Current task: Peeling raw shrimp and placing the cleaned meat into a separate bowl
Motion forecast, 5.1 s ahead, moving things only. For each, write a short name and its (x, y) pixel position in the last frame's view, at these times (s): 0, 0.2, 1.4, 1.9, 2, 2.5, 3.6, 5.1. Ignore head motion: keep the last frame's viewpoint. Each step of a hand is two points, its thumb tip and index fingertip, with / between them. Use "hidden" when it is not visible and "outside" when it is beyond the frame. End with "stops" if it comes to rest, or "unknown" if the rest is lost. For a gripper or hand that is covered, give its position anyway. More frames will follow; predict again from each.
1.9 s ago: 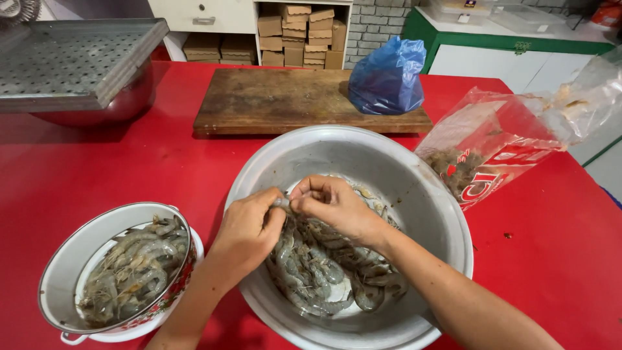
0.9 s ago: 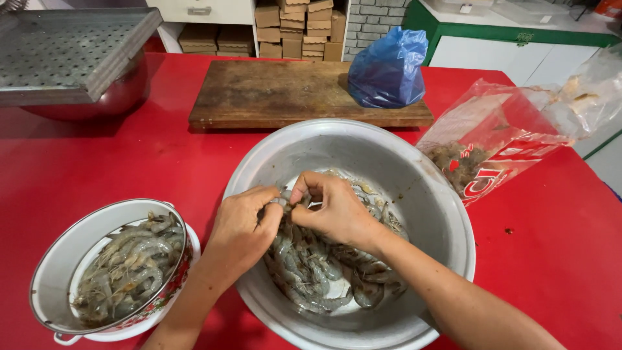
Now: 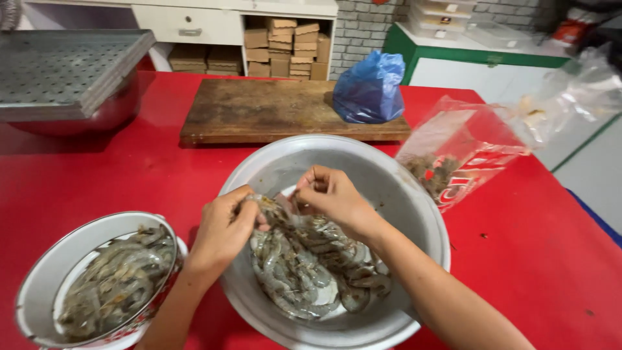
raw grey shrimp: (266, 206) (267, 203) (270, 215) (273, 216) (274, 215) (279, 217) stops
left hand: (256, 206)/(263, 218) (259, 207)/(262, 218) (277, 229)/(277, 237) (281, 229)/(277, 245) (284, 228)/(278, 248) (285, 226)/(279, 255) (280, 223)/(287, 242) (275, 217)/(280, 228)
right hand: (291, 194)/(294, 190) (310, 172)/(308, 168) (278, 225)/(279, 214) (282, 229)/(285, 219) (284, 226)/(286, 221) (286, 224)/(290, 221) (292, 208)/(283, 207) (290, 215)/(283, 203)

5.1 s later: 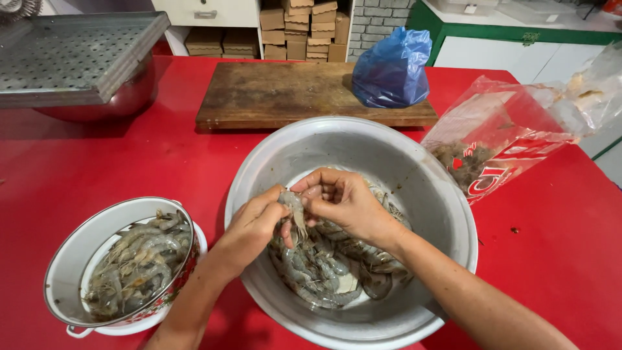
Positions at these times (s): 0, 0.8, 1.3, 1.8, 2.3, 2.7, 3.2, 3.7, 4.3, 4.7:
raw grey shrimp: (293, 204) (293, 202) (291, 199) (295, 192) (295, 190) (283, 200) (286, 205) (306, 205) (314, 188) (309, 193)
left hand: (288, 207)/(293, 218) (293, 214)/(289, 215) (283, 201)/(281, 215) (285, 200)/(286, 210) (283, 200)/(282, 210) (275, 203)/(277, 213) (275, 207)/(274, 224) (299, 197)/(305, 211) (306, 187)/(306, 202) (308, 199)/(301, 208)
right hand: (303, 205)/(296, 192) (307, 204)/(299, 198) (306, 200)/(301, 195) (292, 197)/(292, 192) (307, 199)/(308, 195) (340, 167)/(338, 160) (543, 100)/(542, 100) (323, 185)/(307, 174) (315, 198)/(319, 189) (315, 198)/(312, 188)

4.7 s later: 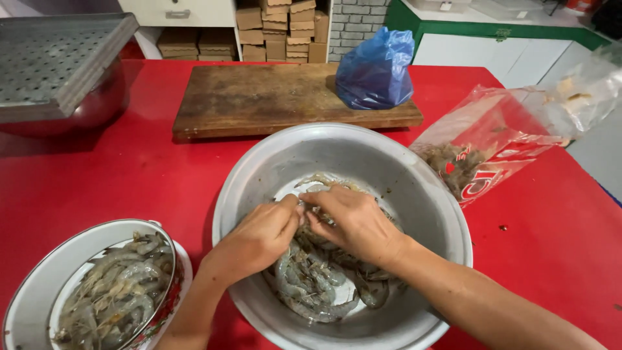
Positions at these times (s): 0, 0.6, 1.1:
left hand: (299, 215)/(292, 224) (305, 225)/(291, 238) (303, 223)/(281, 239)
right hand: (307, 213)/(303, 203) (313, 220)/(318, 217) (314, 221)/(313, 215)

